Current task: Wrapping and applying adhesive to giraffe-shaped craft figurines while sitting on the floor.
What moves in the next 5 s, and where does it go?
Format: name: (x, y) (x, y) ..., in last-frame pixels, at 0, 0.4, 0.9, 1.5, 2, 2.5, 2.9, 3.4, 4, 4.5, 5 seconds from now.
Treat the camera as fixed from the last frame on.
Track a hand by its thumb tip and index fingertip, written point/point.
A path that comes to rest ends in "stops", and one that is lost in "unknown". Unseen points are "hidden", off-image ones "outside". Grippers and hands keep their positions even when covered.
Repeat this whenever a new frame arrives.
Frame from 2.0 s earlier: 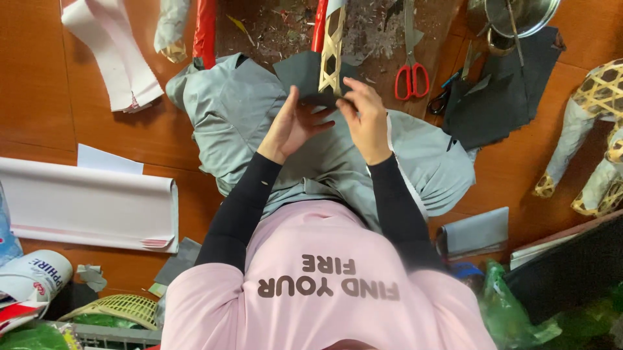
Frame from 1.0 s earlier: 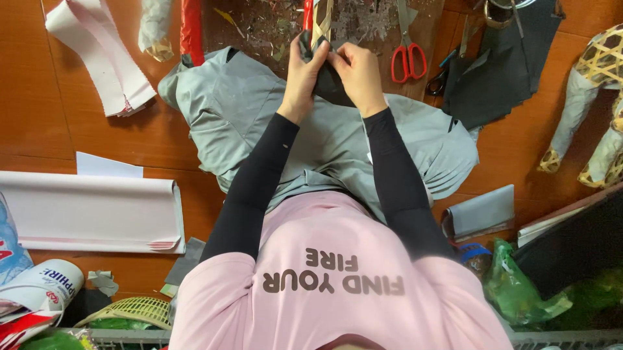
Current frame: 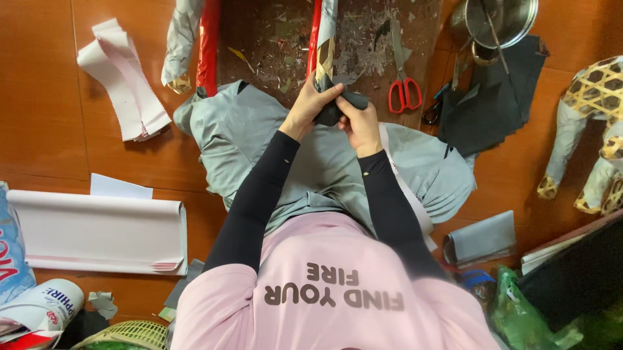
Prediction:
paper-covered woven bamboo giraffe figurine: (327, 29) outside outside outside outside outside outside outside outside outside outside
black paper sheet: (339, 105) (337, 102) (331, 96) (328, 100) (325, 104) (325, 107) (325, 108) (324, 116) (320, 127) (315, 133) (315, 133)
red paper strip with white back: (404, 185) (404, 185) (404, 185) (404, 185) (381, 173) (372, 166) (389, 156) (411, 139) (486, 83) (463, 80) (452, 80)
left hand: (341, 85)/(332, 68) (338, 84)/(329, 62) (341, 93)/(324, 61) (339, 89)/(339, 83) (338, 92)/(331, 81) (337, 92)/(329, 81) (338, 93)/(328, 84) (335, 104)/(328, 88) (332, 115)/(325, 100) (327, 121)/(321, 106) (327, 119)/(321, 109)
right hand: (340, 97)/(341, 97) (343, 106)/(350, 87) (342, 104)/(346, 79) (342, 95)/(340, 72) (377, 155)/(388, 140) (375, 151)/(379, 134) (401, 133)/(401, 126) (424, 113)/(425, 110) (545, 14)/(545, 19) outside outside

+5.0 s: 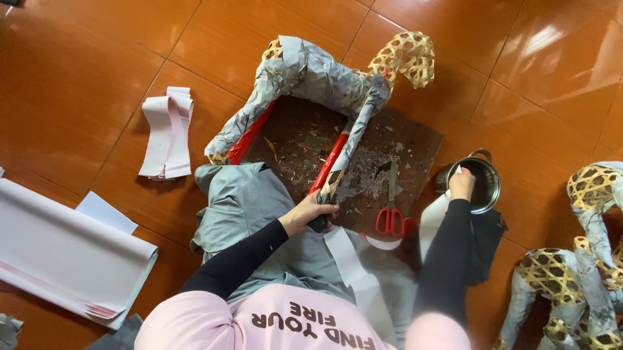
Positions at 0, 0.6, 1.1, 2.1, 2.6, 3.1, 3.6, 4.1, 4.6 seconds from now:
paper-covered woven bamboo giraffe figurine: (325, 78) (323, 83) (326, 82) (353, 157) (353, 157) (353, 157) (358, 154) (360, 145) (341, 94)
black paper sheet: (319, 220) (320, 223) (324, 218) (333, 222) stops
red paper strip with white back: (432, 216) (436, 217) (448, 208) (335, 202) (349, 205) (368, 209) (367, 210) (412, 215) (397, 203)
left hand: (337, 207)/(333, 200) (338, 211)/(335, 199) (339, 195)/(336, 198) (318, 191)/(319, 193) (318, 193)/(321, 197) (317, 193)/(319, 196) (338, 204)/(336, 192) (345, 213)/(338, 196) (346, 213)/(344, 197)
right hand: (460, 170)/(462, 162) (456, 174)/(451, 167) (473, 177)/(470, 167) (338, 215)/(341, 197) (355, 215)/(356, 216) (358, 213)/(361, 209) (356, 215)/(362, 210) (435, 235)/(426, 236) (346, 188)/(330, 192)

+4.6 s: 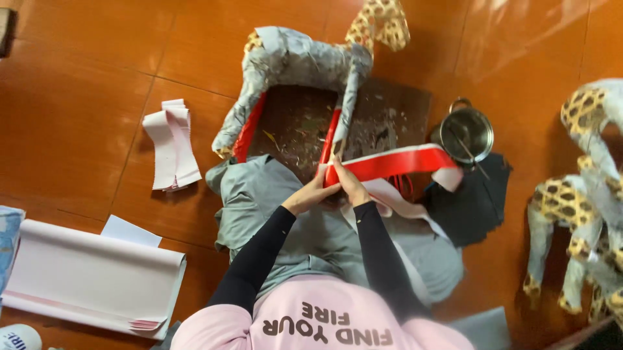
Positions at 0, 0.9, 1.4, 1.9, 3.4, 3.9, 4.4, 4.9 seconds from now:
paper-covered woven bamboo giraffe figurine: (310, 60) (309, 57) (303, 53) (302, 59) (320, 94) (321, 82) (322, 87) (328, 90)
red paper strip with white back: (389, 163) (270, 128) (379, 146) (373, 149) (366, 159) (354, 163) (342, 165) (344, 169)
left hand: (340, 184)/(336, 168) (308, 107)/(287, 80) (339, 160)/(324, 140) (338, 170)/(326, 153) (345, 168)/(333, 151) (342, 170)/(333, 158) (347, 185)/(331, 146) (335, 126)/(328, 130)
right hand: (336, 159)/(322, 165) (332, 163)/(342, 154) (351, 159)/(349, 156) (355, 176)/(349, 188) (354, 164)/(351, 164) (350, 159)/(346, 159) (345, 142)/(335, 145) (353, 140)/(333, 141)

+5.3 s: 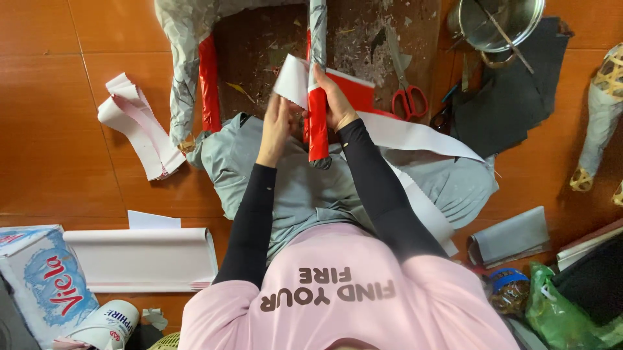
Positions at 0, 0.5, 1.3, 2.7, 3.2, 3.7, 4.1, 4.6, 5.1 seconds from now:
paper-covered woven bamboo giraffe figurine: (258, 5) (236, 5) outside outside outside outside outside outside outside
red paper strip with white back: (316, 102) (288, 28) (288, 85) (284, 11) (286, 28) (338, 70) (346, 98) (322, 96) (285, 118)
thin glue brush stick: hidden hidden hidden hidden hidden hidden (505, 62) (430, 34) (326, 52)
left hand: (285, 98)/(286, 86) (329, 45)/(321, 13) (319, 85)/(300, 63) (319, 49)/(305, 39) (327, 81)/(294, 24) (295, 26)/outside (303, 21)/(306, 1) (288, 15)/outside (304, 47)/(304, 4)
right hand: (320, 67)/(301, 76) (304, 95)/(320, 75) (331, 74)/(324, 76) (332, 50)/(326, 53) (307, 9)/(298, 11) (390, 19)/outside (472, 71)/(474, 68) (429, 89)/(423, 80) (367, 85)/(365, 76)

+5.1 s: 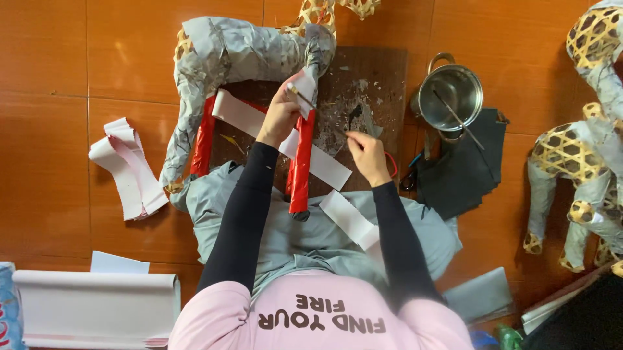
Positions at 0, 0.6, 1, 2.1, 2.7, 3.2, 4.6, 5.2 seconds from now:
paper-covered woven bamboo giraffe figurine: (255, 53) (258, 53) (258, 53) (255, 46) (271, 36) (303, 31) (290, 124) (290, 124)
black paper sheet: (300, 215) (300, 215) (300, 215) (300, 215) (326, 179) (407, 150) stops
red paper strip with white back: (305, 131) (307, 117) (312, 110) (304, 148) (399, 138) stops
red paper strip with white back: (287, 142) (287, 142) (287, 142) (287, 142) (287, 142) (287, 142) (330, 118) (355, 171)
thin glue brush stick: (319, 110) (440, 124) stops
left hand: (300, 107)/(302, 77) (311, 91)/(308, 68) (299, 89)/(301, 80) (223, 175)/(227, 164) (188, 138)/(197, 129) (278, 139)/(285, 131) (310, 220)/(316, 215) (313, 191)/(328, 189)
right hand: (350, 138)/(348, 131) (401, 127)/(389, 122) (321, 108)/(318, 112) (319, 81)/(300, 84) (350, 170)/(316, 164) (331, 158)/(336, 144) (316, 142)/(312, 130) (329, 184)/(321, 169)

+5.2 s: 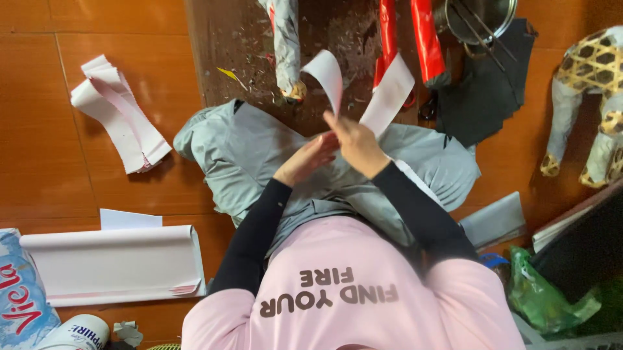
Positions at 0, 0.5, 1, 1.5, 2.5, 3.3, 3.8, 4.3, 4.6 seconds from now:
paper-covered woven bamboo giraffe figurine: (286, 29) (286, 29) (286, 29) (286, 29) (286, 29) (302, 51) (303, 60) stops
black paper sheet: (438, 82) (438, 82) (438, 82) (438, 82) (438, 82) (455, 87) (461, 80) stops
red paper strip with white back: (375, 112) (380, 138) (443, 159) (417, 224) (401, 199) stops
black paper sheet: hidden hidden hidden hidden (497, 111) (497, 111) (497, 111) (476, 105) (472, 111)
left hand: (323, 138)/(340, 134) (350, 124)/(352, 125) (371, 121)/(384, 121) (358, 185)/(361, 192) (305, 141)/(315, 138) (318, 80)/(313, 76) (318, 149)/(324, 149) stops
right hand: (342, 129)/(332, 111) (363, 164)/(352, 147) (479, 196)/(485, 188) (474, 290)/(478, 283) (461, 111)/(461, 111) (486, 84)/(476, 59) (461, 107)/(474, 99) (465, 107)/(472, 111) (467, 107)/(473, 109)

